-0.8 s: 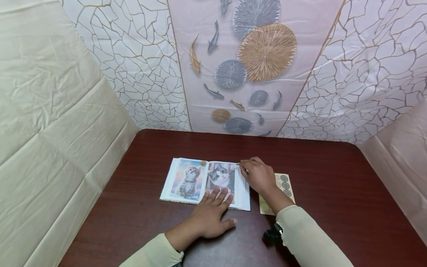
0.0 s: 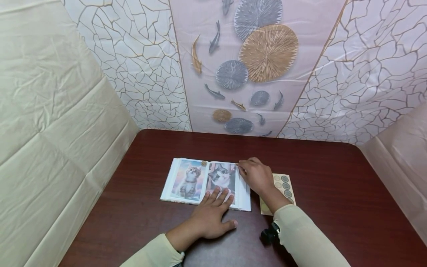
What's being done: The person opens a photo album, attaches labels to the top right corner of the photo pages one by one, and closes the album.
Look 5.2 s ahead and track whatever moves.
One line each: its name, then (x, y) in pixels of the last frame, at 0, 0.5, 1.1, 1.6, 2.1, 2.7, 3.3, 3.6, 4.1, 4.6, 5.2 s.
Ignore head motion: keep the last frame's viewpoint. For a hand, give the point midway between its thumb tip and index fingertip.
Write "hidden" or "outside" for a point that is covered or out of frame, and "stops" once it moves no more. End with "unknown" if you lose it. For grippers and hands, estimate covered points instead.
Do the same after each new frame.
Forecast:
right hand: (242, 165) (241, 165) (240, 164) (238, 166) (238, 167) (237, 168) (236, 172) (237, 174) (241, 180) (251, 186) (253, 193)

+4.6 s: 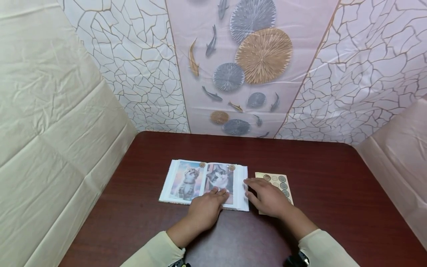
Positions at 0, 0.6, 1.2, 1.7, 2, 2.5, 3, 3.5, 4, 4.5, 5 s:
left hand: (230, 199) (229, 196) (228, 196) (223, 200) (227, 200) (227, 199) (224, 194) (220, 191) (213, 190) (195, 183) (180, 184)
right hand: (248, 186) (251, 193) (245, 202) (243, 204) stops

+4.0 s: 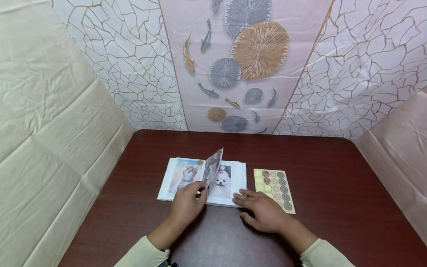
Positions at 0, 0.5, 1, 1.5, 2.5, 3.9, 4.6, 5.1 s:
left hand: (210, 188) (193, 181) (177, 183) (171, 188) (178, 194) (222, 196) (239, 203) (249, 204)
right hand: (241, 204) (241, 204) (241, 204) (241, 204) (240, 206) (258, 197) (274, 193) (277, 196)

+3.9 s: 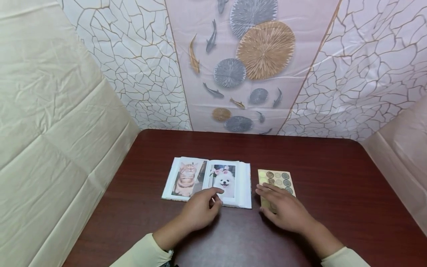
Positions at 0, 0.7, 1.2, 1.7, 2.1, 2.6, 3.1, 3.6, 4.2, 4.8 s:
left hand: (226, 196) (243, 203) (253, 205) (263, 204) (267, 204) (269, 200) (268, 197) (268, 191) (272, 187) (272, 188)
right hand: (262, 197) (278, 194) (282, 197) stops

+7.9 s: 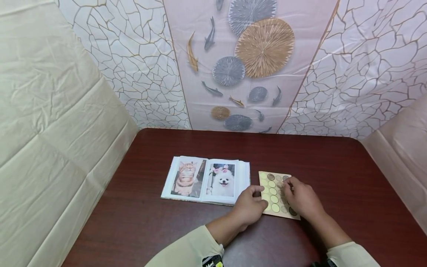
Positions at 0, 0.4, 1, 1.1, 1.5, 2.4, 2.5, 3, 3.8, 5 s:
round brown sticker: (280, 184) (280, 185) (279, 185) (279, 184) (280, 184) (254, 169) (252, 168) (243, 162) (230, 159) (214, 159)
left hand: (270, 195) (269, 199) (241, 190) (237, 190) (227, 189) (215, 191) (214, 192) unknown
right hand: (287, 183) (288, 184) (288, 183) (287, 183) (288, 182) (261, 168) (259, 168) (250, 163) (235, 160) (221, 158)

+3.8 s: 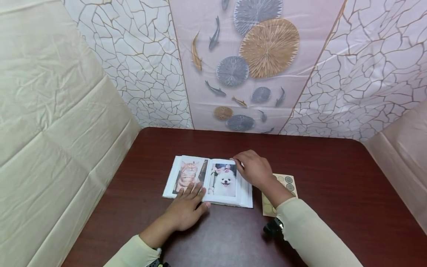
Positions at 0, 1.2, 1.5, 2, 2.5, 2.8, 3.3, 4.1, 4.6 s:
round brown sticker: (232, 159) (217, 158) (214, 159) (211, 157) (209, 158) (207, 158) (205, 158) stops
right hand: (238, 160) (223, 158) (221, 159) (218, 158) (215, 158) (212, 158) (211, 158) (209, 159) (209, 162)

